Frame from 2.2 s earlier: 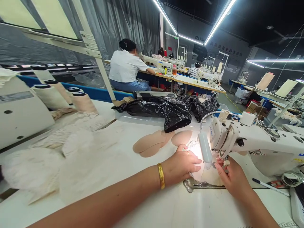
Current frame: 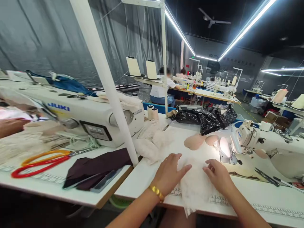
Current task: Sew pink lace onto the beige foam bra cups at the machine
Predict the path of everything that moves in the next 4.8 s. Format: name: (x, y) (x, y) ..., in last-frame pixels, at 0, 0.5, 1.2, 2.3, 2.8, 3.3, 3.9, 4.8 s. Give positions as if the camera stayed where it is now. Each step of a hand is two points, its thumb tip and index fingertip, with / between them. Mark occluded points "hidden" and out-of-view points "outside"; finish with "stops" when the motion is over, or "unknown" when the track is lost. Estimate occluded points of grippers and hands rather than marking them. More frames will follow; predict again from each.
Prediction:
pale pink lace and mesh cup piece: (196, 181) (203, 171) (210, 174) (211, 155) (212, 152) (212, 151) (211, 149) (212, 147)
left hand: (189, 165)/(184, 159) (195, 152)/(195, 149) (205, 160)/(202, 164) (214, 179)/(211, 178) (222, 166)/(219, 170) (223, 168)/(223, 171) (225, 165)/(224, 168) (226, 160)/(225, 162)
right hand: (205, 167)/(205, 164) (217, 160)/(218, 166) (223, 156)/(216, 164) (227, 170)/(221, 173) (235, 166)/(227, 167) (236, 168)/(229, 169) (235, 167)/(229, 165) (236, 165)/(230, 163)

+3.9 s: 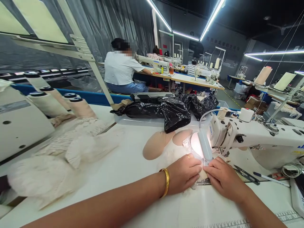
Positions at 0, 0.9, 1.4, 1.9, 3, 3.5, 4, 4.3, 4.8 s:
pale pink lace and mesh cup piece: (176, 157) (181, 152) (180, 149) (180, 146) (180, 148) (181, 161) (180, 153) (182, 154) (180, 150)
left hand: (198, 175)/(197, 178) (200, 166)/(199, 167) (200, 164)/(201, 161) (199, 170)/(194, 174) unknown
right hand: (211, 173)/(203, 173) (214, 170)/(205, 169) (212, 168)/(206, 168) (212, 166)/(204, 165) (213, 162)/(207, 162) (216, 194)/(216, 201) (217, 154)/(218, 160) (224, 175)/(226, 183) (219, 170)/(221, 177)

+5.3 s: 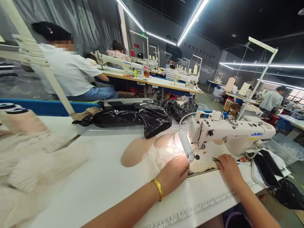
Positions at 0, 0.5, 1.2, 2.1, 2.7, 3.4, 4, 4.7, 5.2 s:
pale pink lace and mesh cup piece: (165, 158) (163, 160) (160, 161) (160, 161) (159, 161) (159, 161) (162, 158) (158, 161) (157, 161)
black thread snips: (218, 161) (195, 169) (215, 152) stops
left hand: (184, 167)/(184, 174) (186, 166)/(186, 171) (181, 155)/(183, 161) (182, 156)/(183, 162) (182, 156)/(183, 162) (182, 156)/(183, 162) (174, 162)/(178, 164) (175, 170)/(173, 178) (179, 172)/(182, 171)
right hand: (219, 160)/(217, 163) (197, 170)/(197, 174) (194, 153)/(195, 156) (189, 156)/(192, 161) (189, 155)/(192, 161) (189, 156)/(191, 160) (203, 160)/(201, 158) (193, 173)/(185, 176) (195, 173)/(187, 176)

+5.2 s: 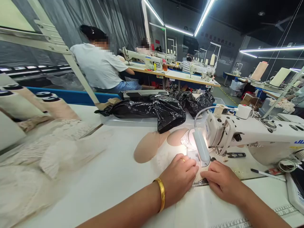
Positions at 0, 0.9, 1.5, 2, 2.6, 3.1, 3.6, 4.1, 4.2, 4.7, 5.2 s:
pale pink lace and mesh cup piece: (171, 158) (181, 150) (178, 147) (190, 189) (185, 222) (182, 223) (182, 225) (182, 226) (183, 224) (203, 206) (201, 191)
left hand: (194, 174)/(197, 173) (197, 165)/(197, 167) (196, 161)/(196, 160) (177, 191)/(189, 189) (180, 213)/(186, 195) (176, 205)/(186, 195) (178, 206)/(185, 193) (176, 202)/(186, 193) (183, 209)/(189, 195) (186, 218)/outside (192, 194)/(193, 198)
right hand: (212, 178)/(203, 180) (211, 169)/(203, 168) (210, 168)/(204, 167) (195, 185)/(195, 181) outside/(206, 190) (199, 221)/(203, 196) (203, 215)/(204, 196) (203, 213)/(205, 194) (203, 212)/(205, 194) (208, 179)/(202, 187) (210, 168)/(202, 170)

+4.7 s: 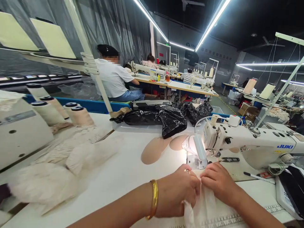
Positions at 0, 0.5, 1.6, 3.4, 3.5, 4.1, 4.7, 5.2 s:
pale pink lace and mesh cup piece: (200, 203) (199, 191) (200, 183) (202, 172) (200, 172) (198, 171) stops
left hand: (185, 211)/(185, 220) (190, 193)/(192, 197) (192, 179)/(190, 182) unknown
right hand: (205, 180)/(200, 187) (207, 171)/(200, 173) (211, 169)/(201, 170) (215, 166)/(208, 164) (214, 168)/(207, 164) (213, 171)/(204, 172) (214, 171)/(202, 168) (214, 170)/(204, 164)

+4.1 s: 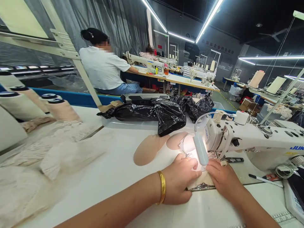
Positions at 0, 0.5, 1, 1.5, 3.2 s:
pale pink lace and mesh cup piece: (199, 172) (201, 172) (200, 170) (201, 169) (193, 152)
left hand: (187, 192)/(193, 183) (186, 173)/(192, 177) (188, 172)/(190, 176) (189, 172)/(192, 176) (192, 146)/(193, 146)
right hand: (215, 172)/(205, 173) (216, 172)/(203, 169) (216, 171)/(205, 164) (216, 165)/(212, 163) (211, 172)/(202, 169)

